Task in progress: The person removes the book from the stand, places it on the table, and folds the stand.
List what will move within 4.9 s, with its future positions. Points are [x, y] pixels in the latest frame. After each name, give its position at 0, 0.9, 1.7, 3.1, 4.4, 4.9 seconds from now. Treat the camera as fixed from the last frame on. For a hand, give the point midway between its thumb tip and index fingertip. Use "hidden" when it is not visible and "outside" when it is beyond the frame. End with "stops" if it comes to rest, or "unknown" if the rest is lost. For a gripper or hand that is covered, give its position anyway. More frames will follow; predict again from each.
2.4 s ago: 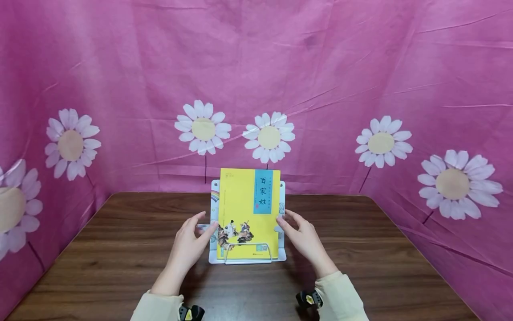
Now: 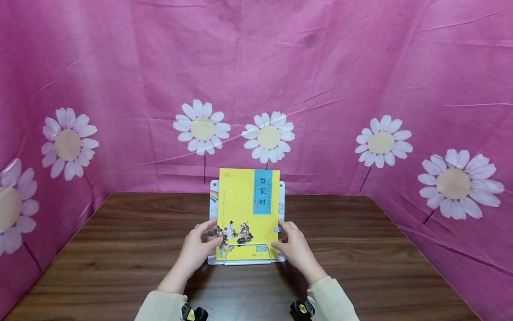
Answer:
yellow book: [248, 214] [248, 214] [247, 214] [243, 210] [251, 200] [251, 200]
left hand: [223, 231] [221, 232] [222, 231] [220, 228] [220, 217] [221, 217]
right hand: [280, 233] [279, 234] [279, 234] [276, 232] [279, 224] [279, 222]

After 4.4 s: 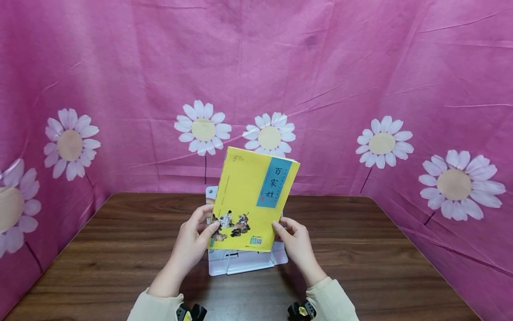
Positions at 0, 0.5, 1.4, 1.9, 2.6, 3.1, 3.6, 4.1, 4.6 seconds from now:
yellow book: [252, 201] [251, 200] [256, 203] [260, 205] [262, 206] [262, 208] [261, 209] [262, 212] [267, 215]
left hand: [220, 218] [222, 217] [226, 219] [231, 220] [234, 222] [234, 222] [233, 224] [235, 225] [240, 228]
right hand: [279, 224] [280, 223] [285, 223] [289, 222] [292, 219] [291, 220] [290, 221] [291, 223] [296, 225]

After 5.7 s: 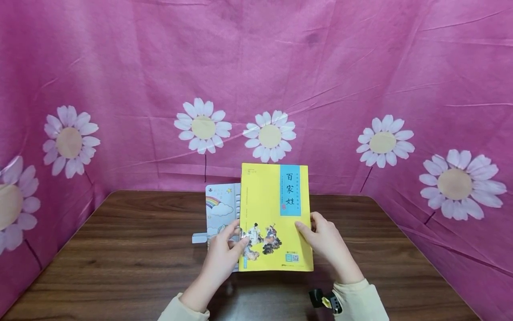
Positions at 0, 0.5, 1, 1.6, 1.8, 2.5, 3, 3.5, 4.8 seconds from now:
yellow book: [275, 216] [279, 219] [281, 221] [283, 223] [283, 224] [284, 226] stops
left hand: [249, 231] [253, 233] [256, 236] [258, 237] [259, 238] [261, 240] stops
right hand: [307, 226] [310, 227] [312, 230] [313, 231] stops

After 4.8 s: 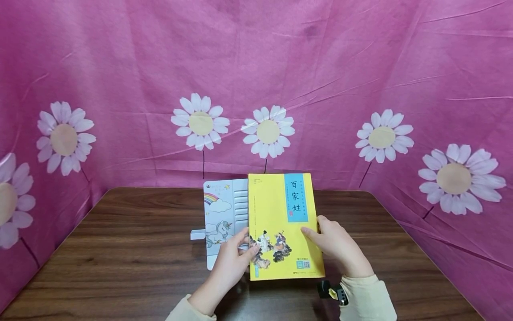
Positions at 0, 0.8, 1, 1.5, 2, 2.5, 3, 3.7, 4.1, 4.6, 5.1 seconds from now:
yellow book: [284, 226] [288, 229] [290, 229] [293, 231] [298, 230] [305, 227] [309, 230] [321, 237] [323, 239] [322, 248] [322, 252]
left hand: [261, 238] [263, 240] [264, 240] [267, 243] [273, 243] [283, 241] [288, 242] [300, 257] [301, 260] [303, 269] [304, 274]
right hand: [313, 232] [318, 233] [322, 235] [325, 232] [331, 229] [340, 228] [343, 230] [356, 238] [356, 244] [356, 251] [355, 253]

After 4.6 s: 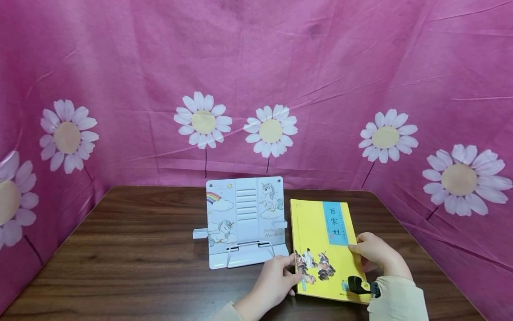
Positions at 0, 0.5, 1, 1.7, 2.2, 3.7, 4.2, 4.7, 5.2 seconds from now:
left hand: [306, 269] [307, 274] [312, 281] [304, 262] [275, 236] [206, 208] [201, 208] [198, 213] [205, 219]
right hand: [360, 251] [358, 254] [358, 257] [354, 232] [336, 216] [301, 217] [297, 220] [293, 222] [288, 225]

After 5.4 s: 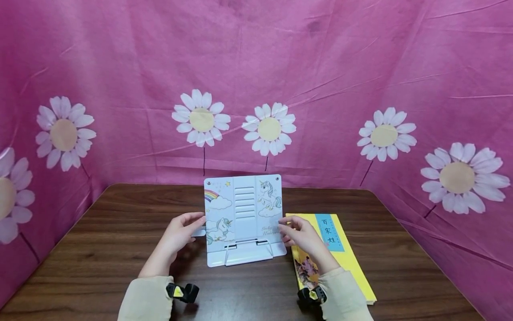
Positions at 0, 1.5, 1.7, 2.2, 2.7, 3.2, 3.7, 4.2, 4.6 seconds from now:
white unicorn-print book stand: [244, 220] [241, 222] [241, 223] [240, 227] [240, 227] [238, 231] [239, 234] stops
left hand: [207, 219] [207, 213] [205, 209] [203, 206] [203, 202] [207, 206] [210, 218] [214, 221] [210, 212]
right hand: [284, 226] [282, 225] [281, 226] [277, 234] [268, 248] [276, 250] [278, 248] [273, 246] [271, 247]

